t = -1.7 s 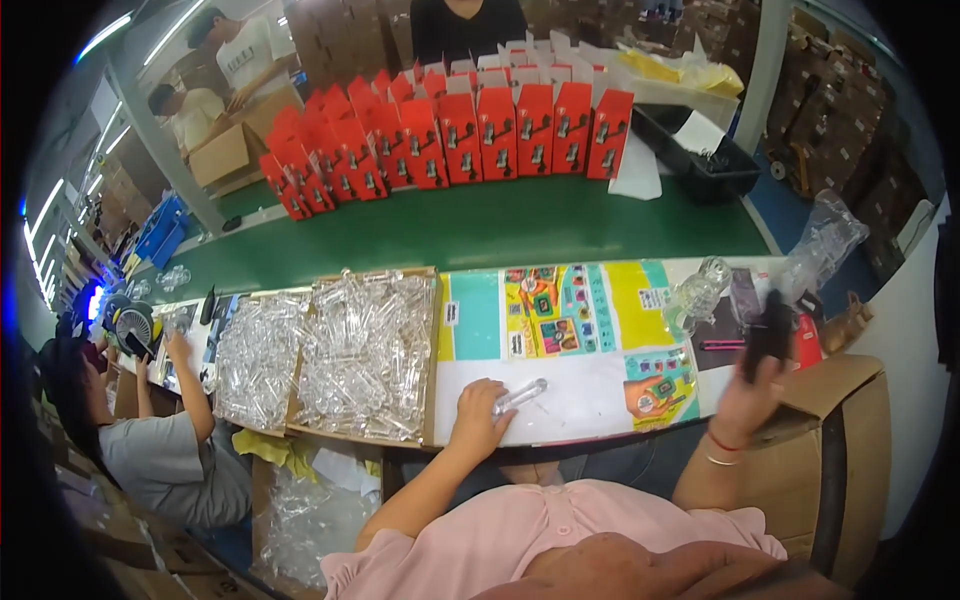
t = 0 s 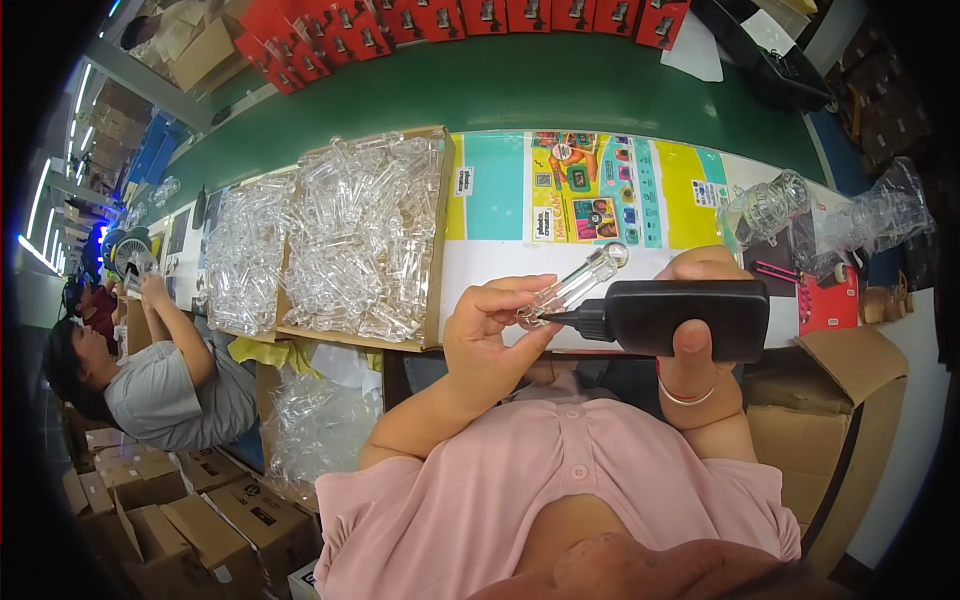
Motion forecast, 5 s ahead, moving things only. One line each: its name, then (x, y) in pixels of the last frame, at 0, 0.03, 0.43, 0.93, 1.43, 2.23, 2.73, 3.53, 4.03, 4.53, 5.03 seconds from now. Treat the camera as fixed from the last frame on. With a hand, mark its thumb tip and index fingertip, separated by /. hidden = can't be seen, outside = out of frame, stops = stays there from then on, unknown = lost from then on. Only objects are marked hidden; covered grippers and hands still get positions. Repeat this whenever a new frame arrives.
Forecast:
black glue bottle: (675, 318) (674, 320) (661, 327) (652, 334) (645, 326) (648, 382) (617, 408) (618, 388) (631, 401) (666, 241) (636, 227)
clear plastic handle piece: (574, 283) (573, 285) (561, 286) (547, 289) (540, 287) (533, 337) (548, 338) (536, 305) (535, 363) (546, 333) (457, 205)
left hand: (555, 332)/(525, 300) (554, 332)/(524, 301) (544, 336)/(507, 307) (532, 342)/(495, 316) (521, 338)/(495, 318) (525, 354)/(517, 297) (528, 356)/(520, 305) (523, 334)/(502, 300) (511, 352)/(524, 300) (535, 314)/(534, 271) (525, 289)/(513, 244)
right hand: (684, 335)/(687, 268) (681, 336)/(683, 269) (665, 338)/(669, 273) (660, 343)/(655, 276) (637, 336)/(644, 275) (626, 421)/(668, 365) (618, 422)/(642, 409) (610, 407)/(635, 385) (621, 424)/(654, 403) (703, 227)/(684, 212) (652, 212)/(634, 208)

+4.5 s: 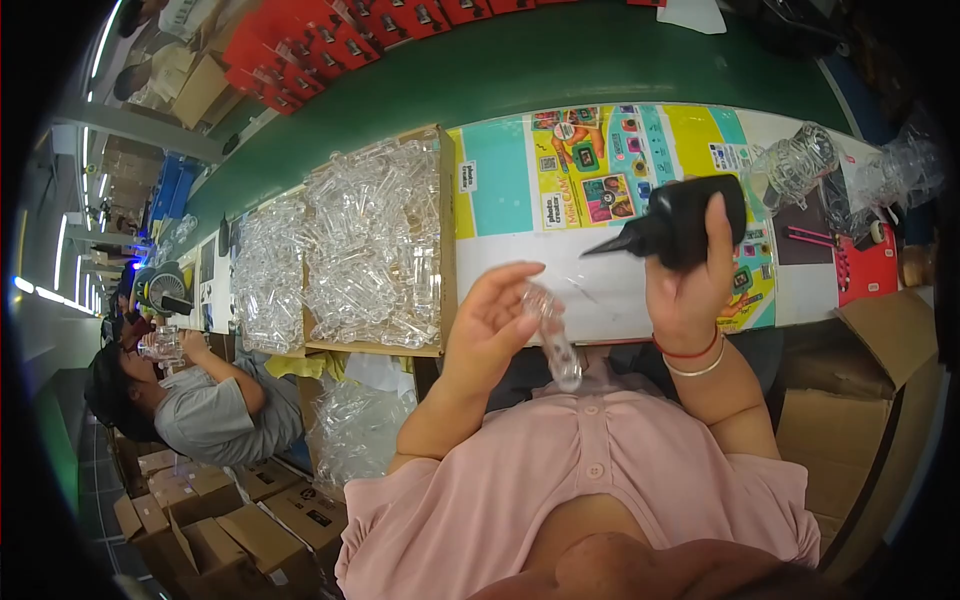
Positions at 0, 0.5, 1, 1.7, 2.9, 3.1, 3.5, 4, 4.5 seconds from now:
black glue bottle: (682, 222) (654, 205) (645, 206) (660, 194) (653, 192) (655, 193) (666, 199) (690, 305) (644, 383)
clear plastic handle piece: (554, 337) (468, 197) stops
clear plastic handle piece: hidden hidden (327, 326) (486, 304) (568, 286) (565, 288) (551, 277) (552, 286) (558, 286)
left hand: (540, 318)/(540, 269) (540, 284)/(519, 241) (332, 319)/(319, 320) (498, 311)/(485, 282) (550, 297)/(550, 282) (552, 300)/(548, 284) (546, 310)/(530, 281) (543, 336)/(512, 299) (541, 343)/(513, 311)
right hand: (722, 203)/(699, 188) (670, 187)/(650, 185) (662, 188)/(642, 184) (671, 186)/(646, 174) (664, 181)/(643, 176) (666, 181)/(645, 177) (684, 186)/(660, 180) (715, 311)/(689, 243) (629, 391)/(643, 337)

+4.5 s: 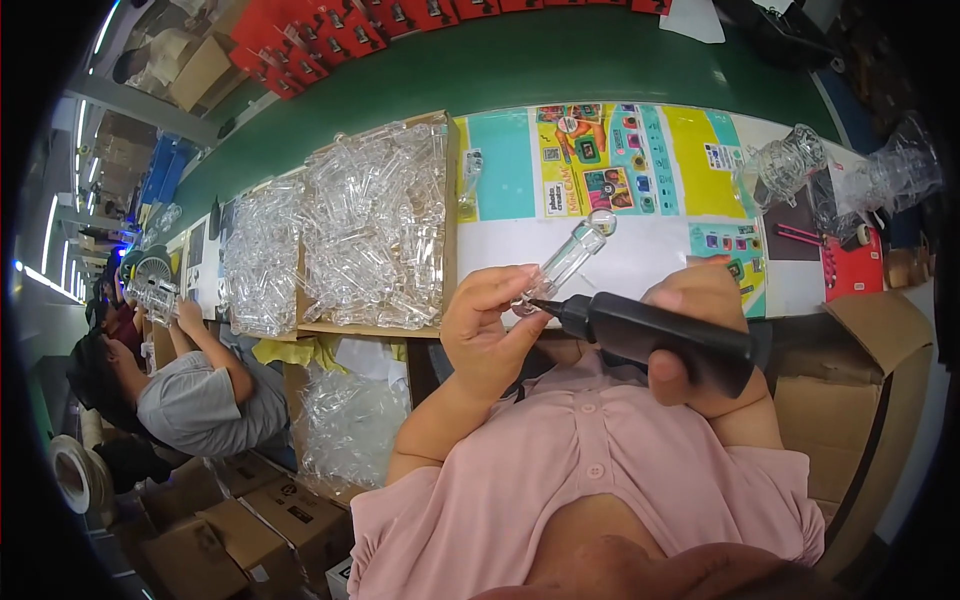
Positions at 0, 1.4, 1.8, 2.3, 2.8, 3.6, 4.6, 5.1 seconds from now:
black glue bottle: (660, 339) (664, 353) (649, 386) (672, 377) (638, 407) (669, 176) (647, 149) (647, 149)
clear plastic handle piece: (567, 259) (554, 257) (562, 283) (554, 317) (562, 289) (553, 286) (815, 256) (791, 261)
clear plastic rocket-shaped body: (785, 165) (785, 165) (785, 165) (785, 165) (785, 165) (785, 165) (785, 165) (759, 194)
left hand: (549, 316)/(523, 282) (536, 301)/(529, 277) (539, 313)/(526, 278) (552, 339)/(541, 293) (541, 323)/(522, 292) (531, 305)/(512, 263) (731, 196)/(723, 123) (731, 268)/(708, 196)
right hand: (644, 350)/(659, 292) (638, 358)/(657, 311) (638, 385)/(649, 363) (657, 392)/(676, 349) (638, 400)/(645, 400) (705, 159)/(675, 149) (820, 256)/(826, 228) (814, 267)/(807, 231)

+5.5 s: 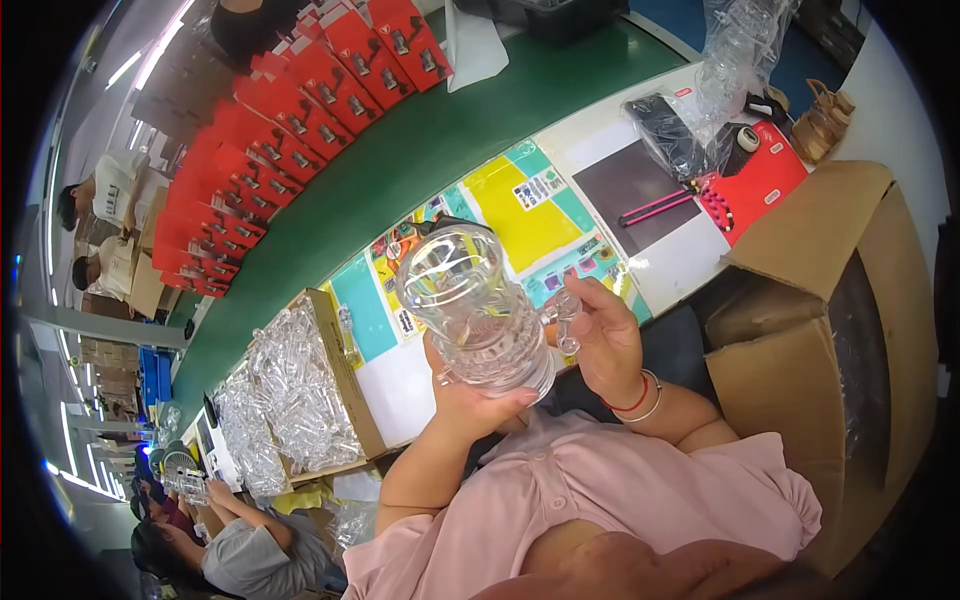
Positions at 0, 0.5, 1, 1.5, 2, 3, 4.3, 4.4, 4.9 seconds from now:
clear plastic handle piece: (346, 330) (346, 330) (346, 330) (346, 330) (346, 330) (391, 412) hidden hidden (391, 380)
clear plastic handle piece: (567, 319) (488, 409) hidden hidden hidden (359, 478) hidden hidden (353, 436)
clear plastic rocket-shaped body: (475, 315) (392, 396) (441, 566) (307, 453) (322, 470) (338, 439) (417, 546) (427, 544) (347, 388)
left hand: (531, 392)/(448, 303) (445, 452)/(430, 369) (462, 552)/(430, 507) (343, 511)/(323, 452) (340, 507)/(337, 445) (344, 485)/(346, 418) (414, 513)/(367, 426) (413, 496)/(370, 411) (362, 436)/(337, 380)
right hand: (576, 320)/(563, 282) (491, 413)/(473, 371) (438, 547)/(394, 539) (371, 483)/(323, 439) (341, 327)/(346, 310) (382, 393)/(370, 374) (423, 534)/(394, 518) (437, 541)/(409, 529) (389, 354)/(371, 339)

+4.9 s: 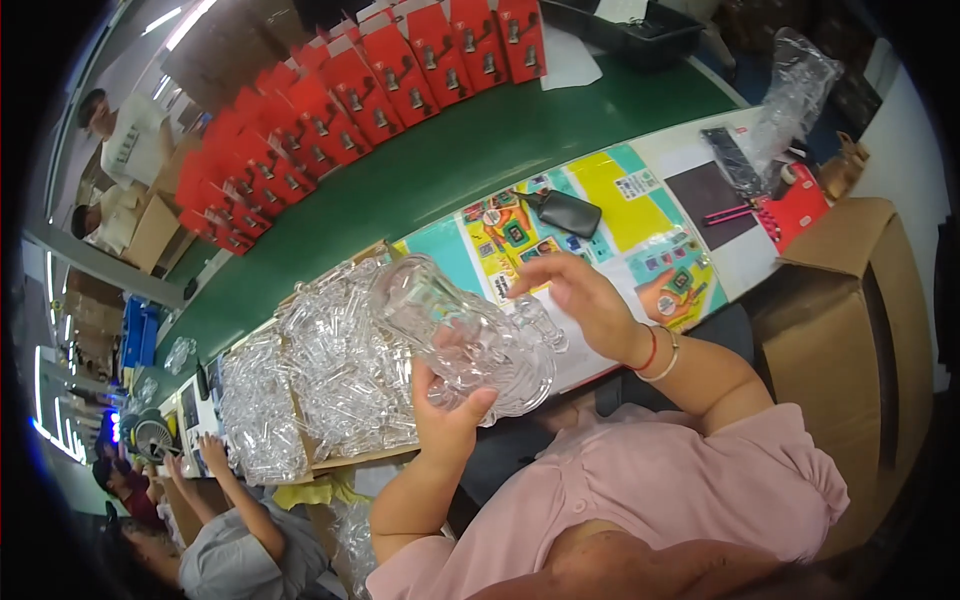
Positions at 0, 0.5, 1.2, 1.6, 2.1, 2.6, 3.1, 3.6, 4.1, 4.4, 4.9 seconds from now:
clear plastic handle piece: (538, 322) (549, 299) (406, 192) (350, 214) stops
clear plastic handle piece: (458, 399) (493, 390) (375, 219) (286, 248) stops
clear plastic rocket-shaped body: (465, 337) (541, 364) (392, 183) (382, 192) stops
large cardboard box: (840, 337) (840, 337) (840, 337) (840, 337) (840, 337) (840, 337) (843, 369) (848, 360) (859, 362) (865, 369) (868, 283)
stack of bagged clear plastic bodies: hidden hidden hidden hidden hidden hidden (861, 382) (861, 382) (848, 377) (899, 376) (889, 256)
left hand: (495, 389)/(446, 329) (536, 381)/(501, 319) (393, 181)/(360, 167) (519, 414)/(543, 356) (514, 519)/(492, 511) (688, 450)/(716, 441) (832, 371)/(856, 358) (826, 376)/(846, 367) (830, 374)/(857, 363) (844, 395)/(878, 357) unknown
right hand: (555, 288)/(526, 274) (564, 310)/(557, 287) (585, 251)/(581, 223) (590, 238)/(587, 216) (566, 251)/(566, 218) (898, 310)/(898, 308) (848, 447)/(858, 425) (815, 494)/(811, 495) (814, 498)/(817, 476) (876, 466)/(863, 463) (901, 301)/(881, 310)

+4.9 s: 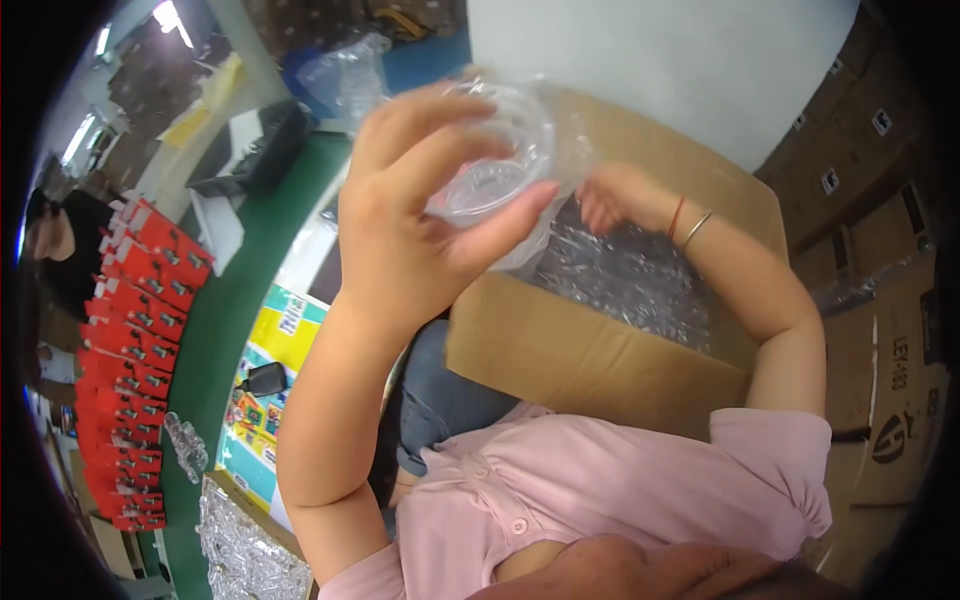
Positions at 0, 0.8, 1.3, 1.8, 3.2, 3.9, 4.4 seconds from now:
stack of bagged clear plastic bodies: (495, 172) (642, 261) (410, 329) (244, 316) (182, 436) (225, 459) (221, 484)
bagged clear plastic body: hidden hidden hidden (151, 231) hidden (88, 358) (257, 419)
left hand: (518, 191)/(503, 149) (603, 363)/(600, 327) (327, 447)/(324, 431) (274, 484)/(269, 462) (227, 489)/(220, 483) (238, 497)/(170, 486) (171, 523)/(106, 484)
right hand: (587, 169)/(577, 195) (509, 227)/(500, 235) (621, 160)/(597, 163) (196, 126)/(177, 98) unknown

